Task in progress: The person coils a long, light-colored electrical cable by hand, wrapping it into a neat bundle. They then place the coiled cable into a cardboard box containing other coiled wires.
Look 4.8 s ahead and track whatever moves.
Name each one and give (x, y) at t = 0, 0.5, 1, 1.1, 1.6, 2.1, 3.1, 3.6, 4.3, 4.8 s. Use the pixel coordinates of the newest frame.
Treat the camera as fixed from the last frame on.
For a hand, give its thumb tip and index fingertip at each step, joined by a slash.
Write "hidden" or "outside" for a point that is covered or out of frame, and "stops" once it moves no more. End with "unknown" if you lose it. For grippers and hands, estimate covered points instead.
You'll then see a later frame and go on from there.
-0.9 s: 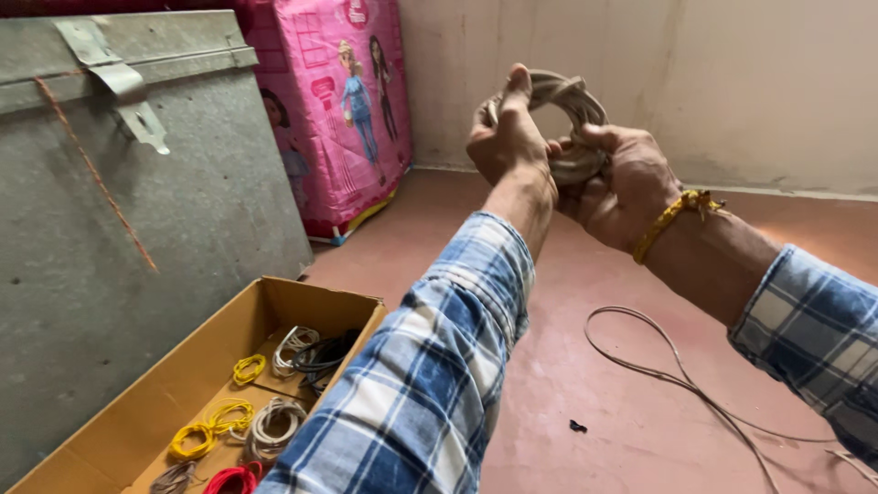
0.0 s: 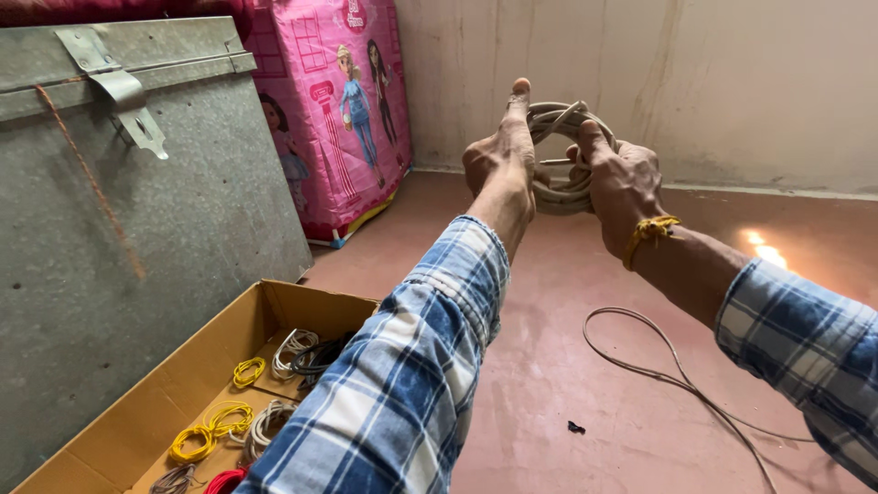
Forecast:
coiled light-colored cable: (564, 156) (534, 153) (533, 103) (536, 93) (568, 106) (558, 76) (469, 98) (436, 104) (356, 51) (283, 71)
left hand: (522, 80)/(527, 142) (509, 79)/(494, 128) (480, 24)/(511, 89) (475, 18)/(505, 68) (534, 18)/(545, 68) (478, 0)/(543, 36) (403, 21)/(445, 67) (379, 25)/(416, 73) outside/(324, 22) outside/(250, 53)
right hand: (590, 123)/(572, 150) (576, 97)/(539, 137) (581, 36)/(555, 88) (582, 21)/(553, 69) (612, 20)/(587, 62) (619, 5)/(596, 41) (501, 19)/(493, 55) (473, 18)/(442, 63) outside/(366, 6) outside/(317, 25)

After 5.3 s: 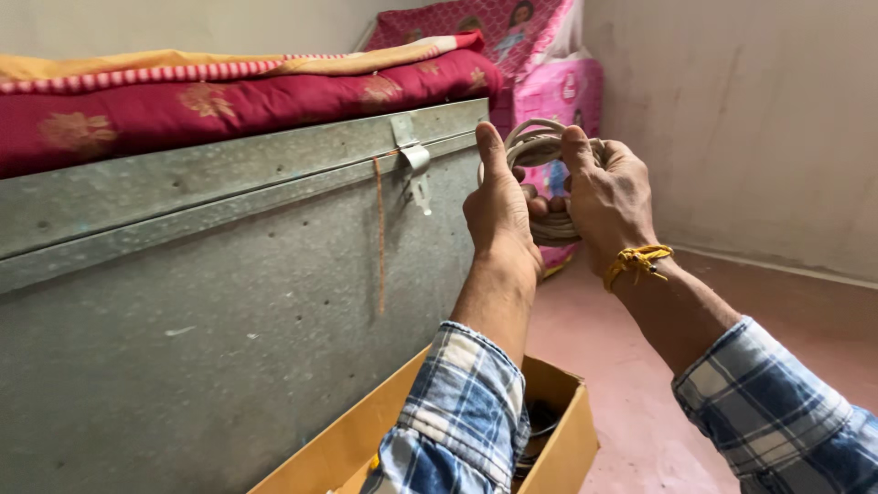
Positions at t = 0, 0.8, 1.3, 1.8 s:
coiled light-colored cable: (539, 182) (444, 196) (443, 217) (465, 207)
left hand: (479, 125)/(526, 166) (381, 160)/(430, 205) (383, 182)/(432, 211) (389, 207)/(443, 244)
right hand: (571, 127)/(565, 156) (465, 146)/(459, 176) (457, 202)/(461, 237) (486, 196)/(477, 223)

